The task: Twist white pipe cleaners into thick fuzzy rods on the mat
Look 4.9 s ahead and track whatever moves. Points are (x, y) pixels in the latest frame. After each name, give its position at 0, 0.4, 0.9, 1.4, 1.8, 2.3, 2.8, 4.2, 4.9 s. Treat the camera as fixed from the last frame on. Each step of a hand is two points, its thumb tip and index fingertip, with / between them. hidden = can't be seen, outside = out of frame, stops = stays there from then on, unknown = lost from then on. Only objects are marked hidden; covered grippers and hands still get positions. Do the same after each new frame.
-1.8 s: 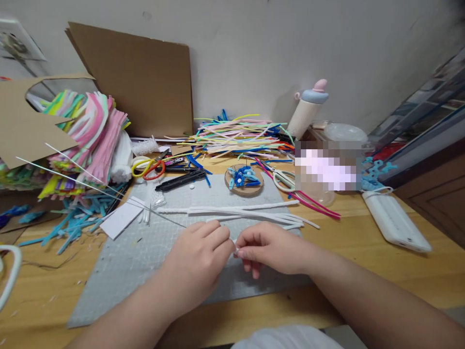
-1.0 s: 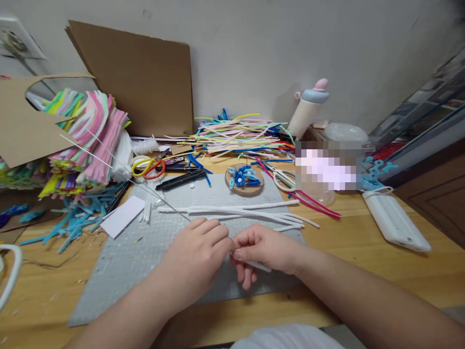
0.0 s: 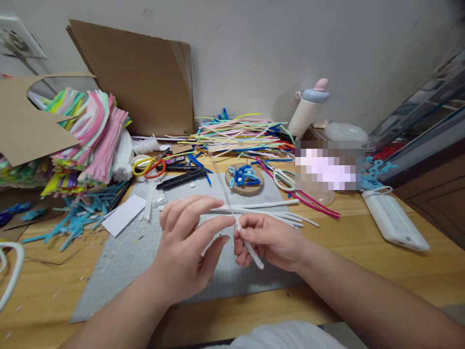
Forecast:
thin wires wrapped with a white pipe cleaner: (238, 223) (262, 198) (253, 201) (251, 211) (252, 225) (262, 241) (247, 192) (235, 200) (232, 198)
left hand: (219, 233)/(232, 224) (251, 257)/(248, 255) (245, 251)/(244, 250) (242, 255)/(234, 259) (237, 238)/(243, 222) (246, 233)/(254, 240) (242, 188)/(244, 194) (238, 203)/(228, 198) (224, 190)/(222, 186)
right hand: (238, 232)/(237, 237) (262, 204)/(262, 202) (252, 207)/(253, 202) (249, 217)/(249, 217) (249, 251)/(246, 257) (258, 257)/(252, 267) (251, 204)/(252, 214) (230, 206)/(234, 211) (237, 205)/(235, 208)

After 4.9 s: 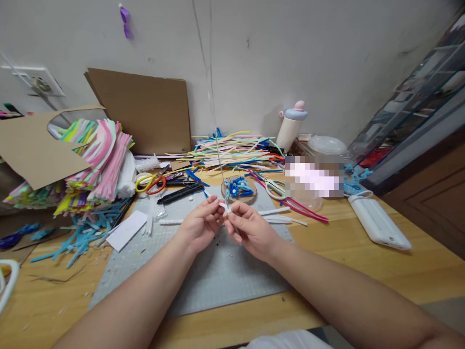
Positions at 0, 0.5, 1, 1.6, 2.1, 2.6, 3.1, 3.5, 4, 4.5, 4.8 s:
thin wires wrapped with a white pipe cleaner: (226, 208) (233, 205) (231, 208) (227, 212) (213, 209) (224, 197) (222, 202) (220, 205) (218, 209) (212, 216) (218, 211)
left hand: (219, 202)/(217, 198) (229, 208)/(226, 207) (225, 212)/(232, 207) (226, 210)/(216, 201) (220, 199)/(214, 192) (210, 206)/(210, 196) (217, 208)/(209, 209) (217, 205)/(217, 203) (222, 208)/(213, 206) (218, 211)/(214, 210) (215, 207)/(216, 206)
right hand: (229, 214)/(228, 217) (233, 207)/(237, 210) (230, 209)/(234, 212) (221, 219)/(223, 223) (212, 214)/(216, 218) (226, 199)/(225, 198) (224, 203)/(223, 203) (223, 207)/(222, 206) (219, 212)/(219, 213) (214, 225)/(211, 226) (221, 217)/(221, 218)

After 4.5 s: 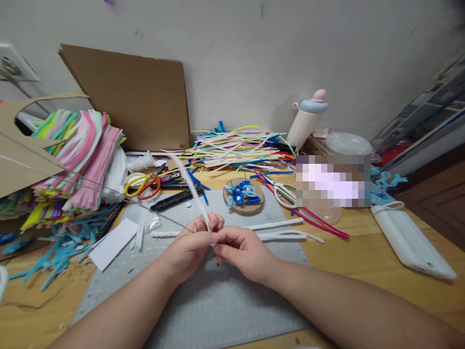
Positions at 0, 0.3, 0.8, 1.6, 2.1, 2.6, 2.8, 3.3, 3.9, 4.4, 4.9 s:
thin wires wrapped with a white pipe cleaner: (211, 238) (219, 235) (216, 244) (226, 221) (218, 232) (224, 223) (226, 221) (229, 216) (217, 230) (221, 228) (217, 236)
left hand: (220, 235)/(215, 231) (216, 230)/(217, 226) (219, 228)/(225, 231) (223, 227)/(223, 222) (221, 227)/(215, 219) (211, 218)/(215, 206) (208, 218)/(206, 213) (215, 223)/(207, 223) (220, 224)/(212, 220) (217, 222)/(219, 214) (210, 214)/(223, 217)
right hand: (214, 248)/(211, 249) (224, 246)/(223, 243) (220, 256)/(214, 254) (228, 226)/(227, 220) (219, 241)/(217, 245) (227, 234)/(227, 227) (229, 232)/(228, 226) (230, 223)/(227, 216) (217, 240)/(214, 238) (223, 239)/(220, 235) (221, 247)/(214, 240)

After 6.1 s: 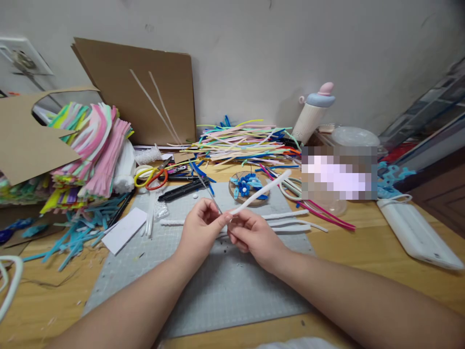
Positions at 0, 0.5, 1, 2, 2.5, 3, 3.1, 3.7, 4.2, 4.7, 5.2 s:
thin wires wrapped with a white pipe cleaner: (228, 217) (218, 229) (225, 224) (231, 206) (225, 218) (220, 228) (223, 227) (230, 207) (228, 210) (225, 215) (220, 228)
left hand: (229, 214)/(217, 214) (228, 209)/(218, 192) (216, 205)/(221, 207) (227, 210)/(225, 209) (229, 211)/(222, 206) (221, 217)/(223, 216) (218, 218)/(223, 214) (224, 210)/(221, 212) (227, 211)/(222, 210) (228, 214)/(222, 209) (224, 220)/(219, 217)
right hand: (227, 224)/(224, 220) (223, 237)/(217, 232) (229, 233)/(226, 226) (234, 215)/(231, 206) (226, 227)/(219, 222) (226, 236)/(217, 227) (230, 237)/(223, 227) (235, 218)/(228, 205) (233, 219)/(225, 208) (228, 226)/(219, 217) (225, 235)/(214, 226)

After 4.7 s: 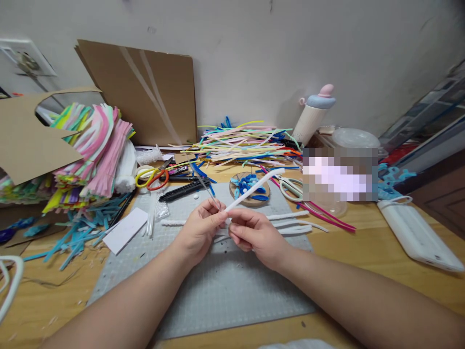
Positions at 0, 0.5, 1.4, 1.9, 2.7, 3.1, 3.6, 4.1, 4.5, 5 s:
thin wires wrapped with a white pipe cleaner: (226, 215) (221, 228) (229, 206) (227, 217) (229, 207) (231, 205) (225, 218) (218, 229) (221, 227) (228, 205)
left hand: (229, 214)/(223, 209) (225, 220)/(220, 217) (226, 210)/(225, 209) (229, 212)/(225, 208) (220, 205)/(223, 201) (221, 205)/(225, 201) (228, 209)/(221, 207) (227, 210)/(229, 217) (222, 213)/(220, 206) (216, 202)/(217, 199)
right hand: (229, 226)/(220, 217) (226, 235)/(215, 227) (234, 219)/(227, 205) (228, 228)/(218, 216) (235, 218)/(229, 205) (235, 218)/(228, 202) (227, 229)/(216, 214) (224, 237)/(211, 225) (225, 233)/(211, 218) (235, 217)/(227, 202)

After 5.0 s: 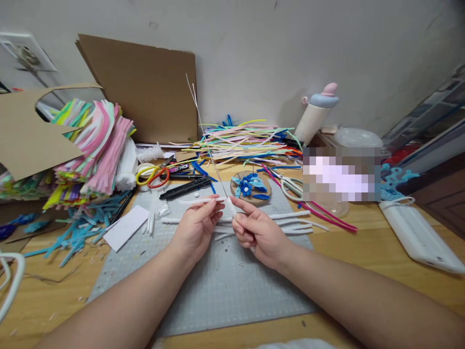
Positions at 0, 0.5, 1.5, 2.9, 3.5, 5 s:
thin wires wrapped with a white pipe cleaner: (230, 204) (225, 213) (229, 212) (235, 204) (229, 216) (229, 217)
left hand: (217, 200)/(218, 197) (226, 207)/(214, 201) (231, 211)/(221, 203) (228, 208)/(227, 202) (233, 212)/(225, 208) (232, 211)/(227, 212)
right hand: (236, 216)/(228, 201) (226, 223)/(223, 214) (231, 220)/(229, 213) (236, 213)/(231, 203) (229, 226)/(222, 221) (233, 221)/(228, 219)

